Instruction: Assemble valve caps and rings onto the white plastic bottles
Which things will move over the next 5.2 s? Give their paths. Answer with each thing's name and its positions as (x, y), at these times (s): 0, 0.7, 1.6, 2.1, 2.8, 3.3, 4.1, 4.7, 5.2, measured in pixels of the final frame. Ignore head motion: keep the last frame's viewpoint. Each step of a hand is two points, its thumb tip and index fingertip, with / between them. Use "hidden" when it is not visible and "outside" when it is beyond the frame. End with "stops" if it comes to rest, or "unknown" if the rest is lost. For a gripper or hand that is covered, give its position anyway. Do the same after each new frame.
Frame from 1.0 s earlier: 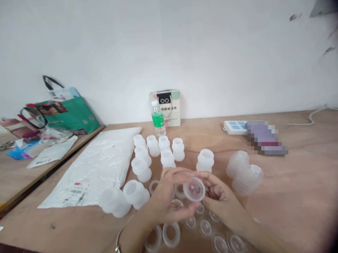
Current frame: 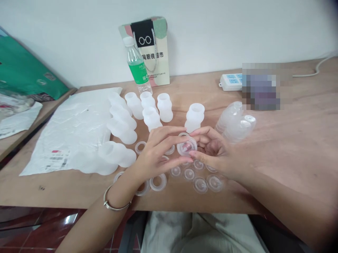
translucent screw ring: (187, 146) (192, 149) (192, 151) (190, 153) (173, 140) (164, 128) (168, 143) (165, 132) (167, 134)
clear silicone valve nipple: (187, 147) (190, 149) (189, 150) (187, 151) (169, 138) (155, 126) (160, 142) (156, 130) (158, 133)
white plastic bottle: (194, 117) (194, 117) (194, 117) (194, 117) (194, 117) (185, 116) (201, 149) (203, 144) (201, 143)
left hand: (190, 162)/(192, 143) (184, 158)/(191, 156) (181, 155)/(186, 153) (177, 153)/(183, 151) (173, 154)/(160, 135) (164, 140)/(150, 125) (176, 160)/(175, 127) (163, 143)/(168, 122) (170, 146)/(170, 123)
right hand: (192, 153)/(192, 138) (190, 163)/(185, 142) (188, 168)/(187, 144) (188, 172)/(185, 146) (188, 127)/(203, 99) (183, 128)/(184, 114) (197, 161)/(193, 133) (202, 160)/(214, 133) (211, 142)/(204, 133)

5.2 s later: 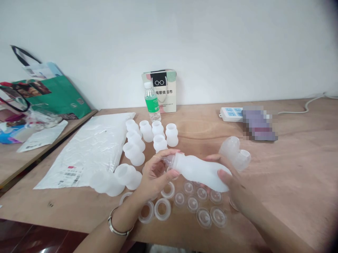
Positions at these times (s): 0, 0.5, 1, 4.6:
clear dome cap: (243, 158) (243, 158) (243, 158) (182, 163)
right hand: (212, 172)/(206, 163) (209, 167)/(202, 172) (206, 187)/(213, 167) (181, 173)/(180, 153)

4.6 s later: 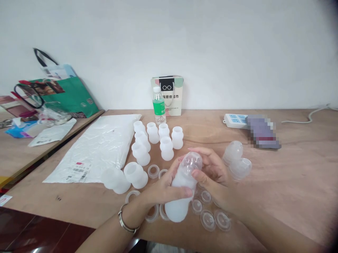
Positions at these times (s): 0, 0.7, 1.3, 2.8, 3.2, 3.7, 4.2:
translucent screw ring: hidden (186, 178) (231, 157) (215, 118) stops
clear silicone valve nipple: hidden (189, 170) (243, 151) (216, 114) stops
white plastic bottle: hidden (178, 198) (205, 171) (212, 128) stops
clear dome cap: (192, 163) (189, 171) (242, 152) (217, 114) stops
translucent screw ring: hidden hidden hidden (192, 169) (191, 170) (197, 172) (200, 175)
clear silicone valve nipple: hidden hidden hidden (204, 182) (201, 172) (206, 170) (203, 175)
right hand: (191, 172)/(190, 154) (188, 184)/(184, 159) (211, 175)/(240, 131) (204, 184)/(201, 181) (203, 177)/(204, 176) (204, 174)/(204, 167) (207, 185)/(209, 172)

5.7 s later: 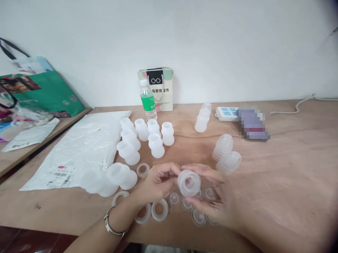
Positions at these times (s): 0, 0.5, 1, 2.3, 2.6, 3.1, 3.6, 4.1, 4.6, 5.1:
translucent screw ring: (189, 183) (191, 181) (196, 183) (194, 177) (189, 178) (163, 182) (153, 163) (171, 173) (177, 167) (177, 159)
clear silicone valve nipple: (188, 183) (189, 180) (193, 182) (191, 176) (186, 177) (150, 182) (148, 166) (162, 173) (169, 166) (169, 155)
white plastic bottle: (156, 145) (156, 145) (156, 145) (156, 145) (156, 145) (156, 146) (171, 145) (201, 172) (204, 170) (201, 167)
left hand: (184, 180)/(181, 184) (184, 177)/(187, 182) (186, 180)/(183, 186) (182, 172)/(186, 175) (183, 183)/(189, 166) (167, 201)/(158, 168) (159, 177)/(144, 155) (175, 195)/(169, 162) (178, 175)/(176, 161) (179, 185)/(170, 145)
right hand: (190, 197)/(195, 172) (190, 189)/(186, 168) (194, 193)/(191, 177) (193, 188)/(191, 169) (193, 192)/(188, 164) (157, 154)/(159, 139) (168, 159)/(172, 143) (204, 177)/(199, 161) (206, 177)/(201, 161) (197, 177)/(196, 158)

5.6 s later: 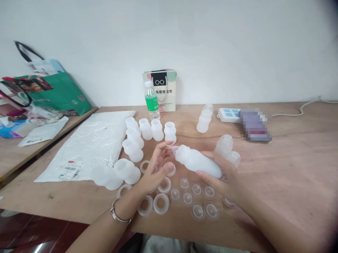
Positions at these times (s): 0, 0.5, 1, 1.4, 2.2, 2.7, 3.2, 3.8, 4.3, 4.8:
translucent screw ring: (181, 154) (178, 158) (182, 154) (176, 162) (195, 138) (181, 153) (168, 164) (168, 158) (171, 151) (177, 157)
clear silicone valve nipple: (174, 150) (171, 153) (175, 149) (168, 160) (190, 130) (175, 149) (160, 161) (161, 159) (171, 143) (179, 149)
white plastic bottle: (201, 163) (199, 167) (204, 164) (197, 170) (214, 156) (202, 164) (189, 166) (183, 157) (171, 170) (172, 172)
clear dome cap: (226, 143) (226, 143) (226, 143) (226, 143) (226, 143) (226, 143) (226, 143) (229, 141) (211, 143) (184, 146)
left hand: (173, 164)/(173, 143) (178, 167)/(174, 145) (168, 153)/(174, 146) (177, 170)/(178, 149) (170, 151)/(174, 147) (183, 173)/(185, 158) (183, 176)/(184, 156) (181, 166)/(178, 148) (172, 166)/(175, 151) (179, 171)/(180, 151)
right hand: (199, 171)/(198, 155) (196, 176)/(195, 159) (199, 171)/(199, 156) (194, 179)/(192, 161) (214, 158)/(208, 151) (202, 169)/(198, 157) (231, 153)/(241, 139) (226, 138)/(231, 130) unknown

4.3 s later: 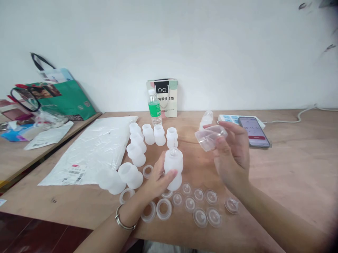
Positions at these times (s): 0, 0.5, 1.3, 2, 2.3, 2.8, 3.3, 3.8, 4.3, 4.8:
translucent screw ring: (174, 156) (180, 162) (180, 162) (180, 165) (178, 160) (177, 151) (203, 116) (192, 121) stops
clear silicone valve nipple: (174, 148) (182, 154) (183, 158) (182, 161) (180, 155) (178, 146) (207, 110) (192, 116) stops
white plastic bottle: (174, 174) (176, 176) (175, 176) (175, 177) (174, 175) (173, 164) (195, 132) (191, 129) stops
clear dome cap: (212, 148) (187, 150) (183, 158) (182, 161) (180, 156) (178, 147) (207, 110) (192, 116) stops
left hand: (175, 171)/(177, 156) (181, 175)/(182, 155) (180, 178)/(180, 152) (180, 179)/(179, 153) (180, 175)/(181, 157) (179, 169)/(170, 152) (178, 168)/(168, 147) (173, 162)/(177, 155) (175, 168)/(180, 167) (175, 179)/(175, 166)

